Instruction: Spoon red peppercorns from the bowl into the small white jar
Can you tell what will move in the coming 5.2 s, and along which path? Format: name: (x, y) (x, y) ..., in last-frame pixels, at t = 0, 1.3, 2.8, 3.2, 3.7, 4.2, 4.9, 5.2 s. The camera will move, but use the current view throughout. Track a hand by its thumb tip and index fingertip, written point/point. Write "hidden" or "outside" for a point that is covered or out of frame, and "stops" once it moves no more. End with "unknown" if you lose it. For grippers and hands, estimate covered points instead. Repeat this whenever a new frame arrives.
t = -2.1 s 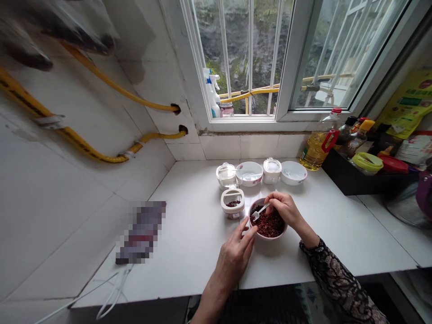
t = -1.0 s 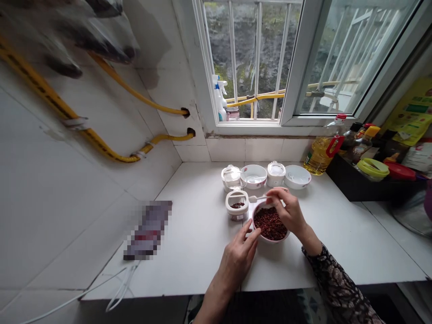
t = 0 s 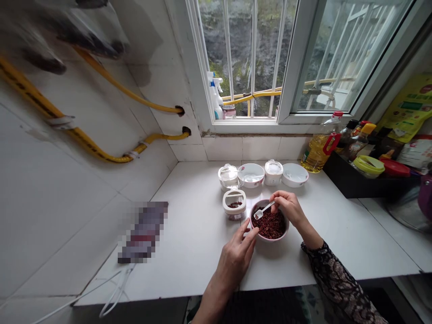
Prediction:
small white plastic spoon: (264, 210) (262, 210) (259, 194) (249, 197) (264, 207) (265, 208) (261, 197) (243, 201)
right hand: (274, 199)/(270, 202) (269, 202)/(264, 208) (273, 189)/(270, 191) (265, 197)/(257, 198) (271, 200)/(267, 206) (274, 198)/(271, 202) (271, 189)/(267, 190) (256, 201)/(247, 200)

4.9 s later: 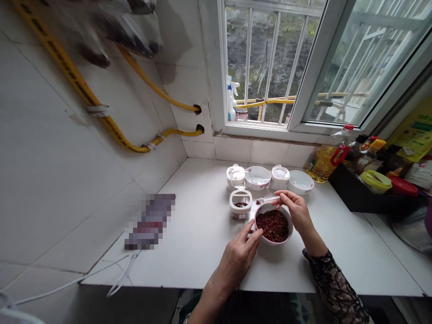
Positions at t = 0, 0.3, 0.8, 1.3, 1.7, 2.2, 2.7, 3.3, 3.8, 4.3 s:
small white plastic spoon: (267, 200) (250, 201) (274, 213) (270, 214) (268, 216) (269, 214) (269, 208) (269, 202) (269, 212) (270, 212)
right hand: (278, 193)/(273, 194) (263, 203)/(254, 201) (283, 203)/(278, 208) (278, 205)/(275, 208) (278, 206)/(274, 208) (279, 205)/(275, 206) (281, 200)/(278, 201) (281, 196)/(275, 199) (278, 204)/(273, 208) (280, 202)/(276, 206)

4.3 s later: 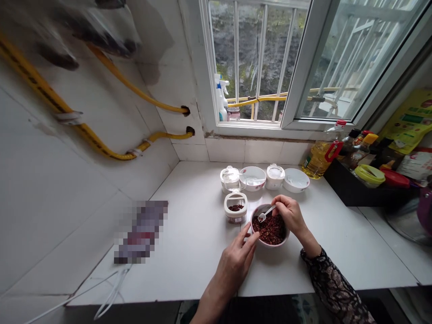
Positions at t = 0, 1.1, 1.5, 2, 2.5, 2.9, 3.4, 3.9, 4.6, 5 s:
small white plastic spoon: (267, 213) (269, 210) (272, 209) (249, 199) (275, 220) (268, 219) (268, 215) (269, 213) (251, 195) (247, 201)
right hand: (276, 203)/(272, 207) (278, 201)/(273, 205) (283, 199)/(279, 201) (262, 198)/(257, 199) (281, 209)/(278, 216) (275, 210)/(271, 216) (275, 205)/(271, 210) (279, 202)/(275, 204) (265, 193)/(261, 193) (265, 200)/(257, 202)

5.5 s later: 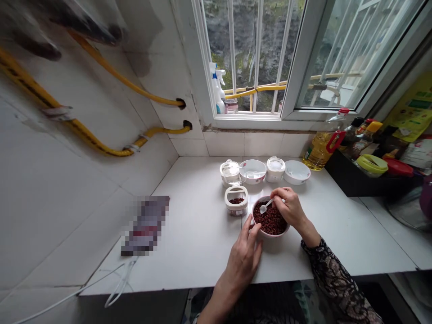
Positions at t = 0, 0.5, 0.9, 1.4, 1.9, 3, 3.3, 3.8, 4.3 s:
small white plastic spoon: (267, 205) (269, 203) (269, 202) (268, 202) (247, 192) (267, 204) (270, 203) (269, 203) (245, 195)
right hand: (276, 196)/(271, 200) (278, 194)/(274, 197) (279, 193)/(274, 197) (279, 192)/(276, 195) (261, 193)/(253, 193) (276, 195)/(271, 200) (281, 194)/(276, 197) (280, 193)/(276, 195) (260, 196)/(253, 199)

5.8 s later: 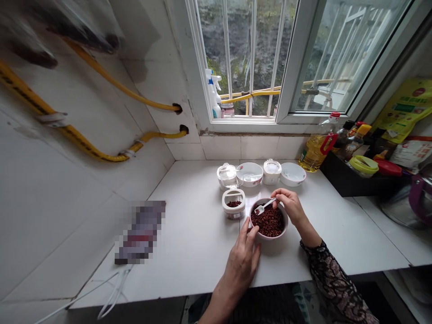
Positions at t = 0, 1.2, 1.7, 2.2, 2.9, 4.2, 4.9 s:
small white plastic spoon: (265, 206) (261, 210) (265, 207) (266, 210) (260, 197) (264, 209) (265, 204)
right hand: (275, 195)/(271, 198) (269, 201)/(265, 205) (276, 197)/(271, 200) (276, 198)/(271, 201) (272, 188)/(268, 191) (273, 199)/(268, 202) (276, 195)/(272, 197)

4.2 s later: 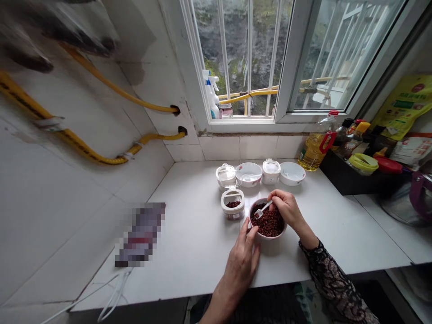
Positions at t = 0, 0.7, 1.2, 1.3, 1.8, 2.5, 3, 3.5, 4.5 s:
small white plastic spoon: (263, 209) (265, 204) (256, 196) (249, 193) (263, 206) (261, 214) (265, 211) (260, 201) (263, 211)
right hand: (272, 199)/(268, 202) (275, 195)/(271, 197) (269, 189)/(266, 191) (265, 188)/(260, 189) (273, 194)/(267, 199) (269, 203)/(266, 208) (274, 200)/(270, 203) (272, 192)/(268, 194) (270, 200)/(266, 206)

